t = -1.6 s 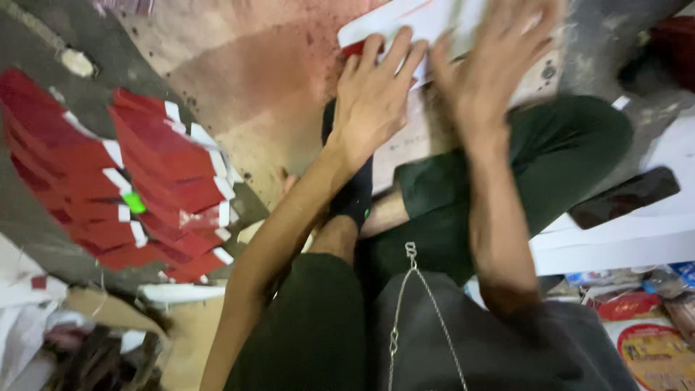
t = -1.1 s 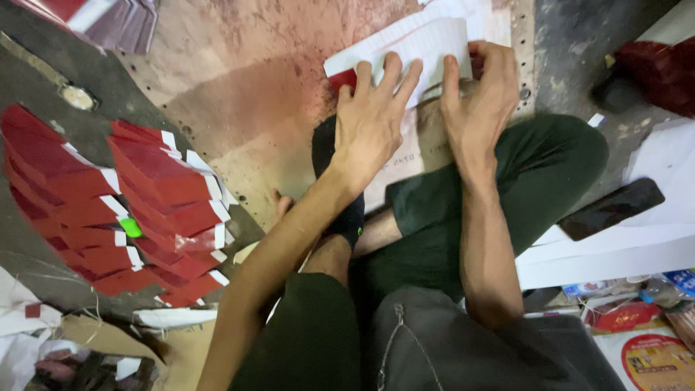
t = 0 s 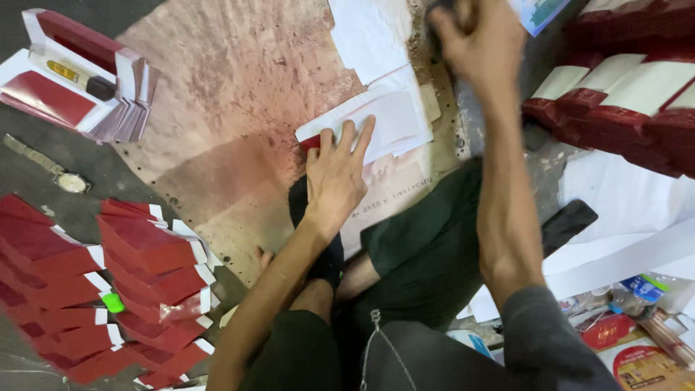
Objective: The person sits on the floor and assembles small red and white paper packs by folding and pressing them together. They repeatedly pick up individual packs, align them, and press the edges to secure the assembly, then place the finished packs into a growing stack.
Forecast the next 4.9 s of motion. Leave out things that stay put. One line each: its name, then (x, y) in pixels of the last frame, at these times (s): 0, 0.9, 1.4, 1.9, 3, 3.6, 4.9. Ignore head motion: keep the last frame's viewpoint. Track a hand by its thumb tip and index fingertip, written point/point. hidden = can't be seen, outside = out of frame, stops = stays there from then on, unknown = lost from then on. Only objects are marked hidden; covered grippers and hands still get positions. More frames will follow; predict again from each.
round dark glue brush: (445, 28) (437, 93) (432, 134) (367, 130) hidden (380, 157) (408, 104)
left hand: (352, 174)/(366, 124) (359, 164)/(354, 140) (356, 162)/(323, 111) (351, 164)/(321, 114) (359, 163)/(335, 116) (348, 160)/(324, 109) (351, 165)/(364, 139)

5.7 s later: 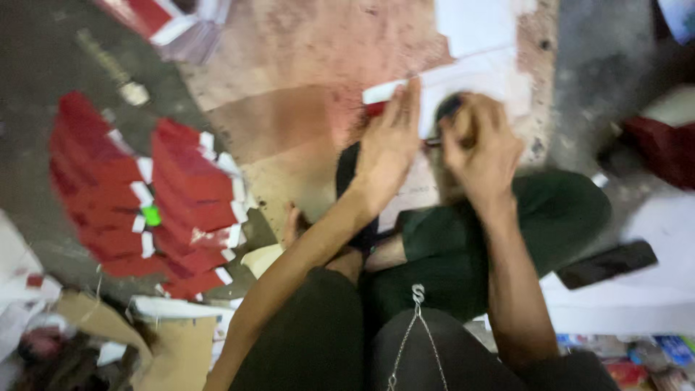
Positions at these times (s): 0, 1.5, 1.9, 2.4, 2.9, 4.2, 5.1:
fanned stack of red and white paper blanks: (440, 96) (440, 96) (440, 96) (464, 112) (557, 130) (392, 113) (355, 138)
round dark glue brush: (458, 119) (521, 118) hidden hidden hidden hidden hidden
flat white sheet with red panel: hidden hidden (423, 112) (332, 29) (315, 27) stops
left hand: (397, 117)/(404, 63) (416, 143)/(411, 110) (397, 122)/(419, 92) (340, 28)/(330, 12) (442, 115)/(455, 50) (374, 147)/(374, 127) (353, 145)/(346, 120)
right hand: (441, 88)/(465, 62) (532, 103)/(565, 107) (554, 73)/(596, 53) (418, 133)/(473, 75) (463, 145)/(508, 134) (401, 135)/(415, 120) (406, 125)/(409, 112)

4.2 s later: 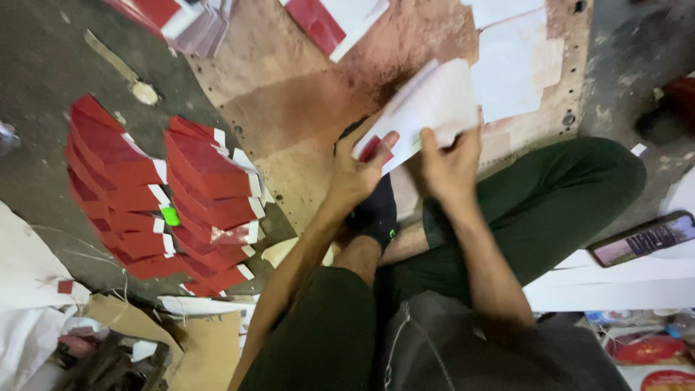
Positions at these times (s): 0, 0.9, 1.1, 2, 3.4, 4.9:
fanned stack of red and white paper blanks: (421, 114) (393, 136) (387, 131) (384, 122) (361, 116) (384, 158)
left hand: (397, 145)/(396, 124) (374, 143)/(368, 117) (356, 144)/(354, 113) (362, 137)/(356, 120) (328, 121)/(312, 95) (370, 153)/(367, 129)
right hand: (424, 133)/(439, 117) (430, 122)/(433, 108) (429, 134)/(438, 119) (415, 139)/(415, 126) (432, 121)/(435, 105) (423, 135)/(420, 122)

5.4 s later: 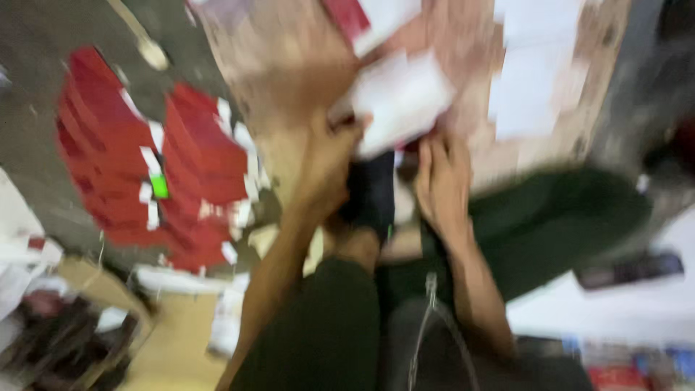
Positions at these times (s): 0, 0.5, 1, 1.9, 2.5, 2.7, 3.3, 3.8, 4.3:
fanned stack of red and white paper blanks: (396, 103) (392, 86) (404, 77) (389, 88) (402, 125) (393, 133) (375, 91) (361, 81) (400, 107)
left hand: (380, 121)/(371, 101) (378, 116)/(371, 103) (371, 106)/(354, 88) (369, 116)/(355, 105) (399, 120)/(388, 93) (377, 133)/(378, 103) (362, 108)/(358, 101) (369, 117)/(363, 102) (376, 132)/(372, 118)
right hand: (433, 134)/(434, 123) (430, 131)/(433, 120) (439, 103)/(433, 81) (427, 135)/(428, 126) (450, 119)/(452, 93) (437, 132)/(440, 113) (414, 140)/(416, 130) (411, 135)/(412, 118) (405, 131)/(408, 122)

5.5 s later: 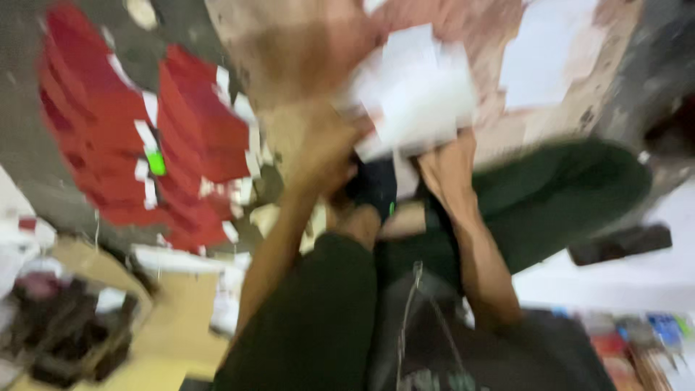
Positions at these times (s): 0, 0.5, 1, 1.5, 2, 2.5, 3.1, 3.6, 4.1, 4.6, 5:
fanned stack of red and white paper blanks: (410, 100) (406, 90) (399, 91) (348, 64) (281, 52) (363, 91) (392, 110) (390, 107) (389, 106) (391, 99) (382, 94)
left hand: (376, 115)/(374, 103) (365, 112)/(365, 97) (379, 102)/(372, 81) (325, 89)/(327, 69) (270, 88)/(270, 66) (334, 94)/(329, 71) (381, 97)/(370, 70) (378, 89)/(365, 59) (375, 91)/(362, 65) (382, 84)/(367, 52) (367, 100)/(358, 75)
right hand: (436, 150)/(433, 145) (431, 135)/(425, 119) (433, 116)/(433, 102) (451, 124)/(463, 110) (347, 84)/(354, 49) (404, 126)/(418, 88) (434, 100)/(443, 74) (434, 93)/(438, 64) (437, 94)/(443, 65) (436, 91)/(441, 64) (416, 139)/(415, 120)

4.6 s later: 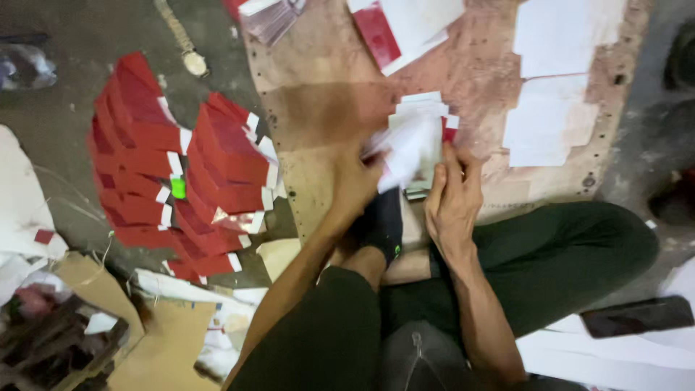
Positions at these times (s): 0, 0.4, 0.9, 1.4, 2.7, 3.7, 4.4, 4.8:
fanned stack of red and white paper blanks: (400, 150) (392, 145) (380, 140) (353, 128) (366, 142) (380, 118) (389, 151) (383, 133)
left hand: (392, 137)/(379, 110) (378, 150)/(370, 129) (368, 154)/(359, 141) (341, 136)/(333, 124) (352, 143)/(345, 130) (374, 140)/(366, 126) (377, 131)/(364, 110) (381, 144)/(366, 122)
right hand: (440, 144)/(444, 122) (422, 186)/(421, 169) (436, 173)/(449, 153) (407, 163)/(414, 135) (487, 152)/(479, 146) (411, 175)/(420, 152) (419, 155)/(424, 131) (417, 185)/(420, 168)

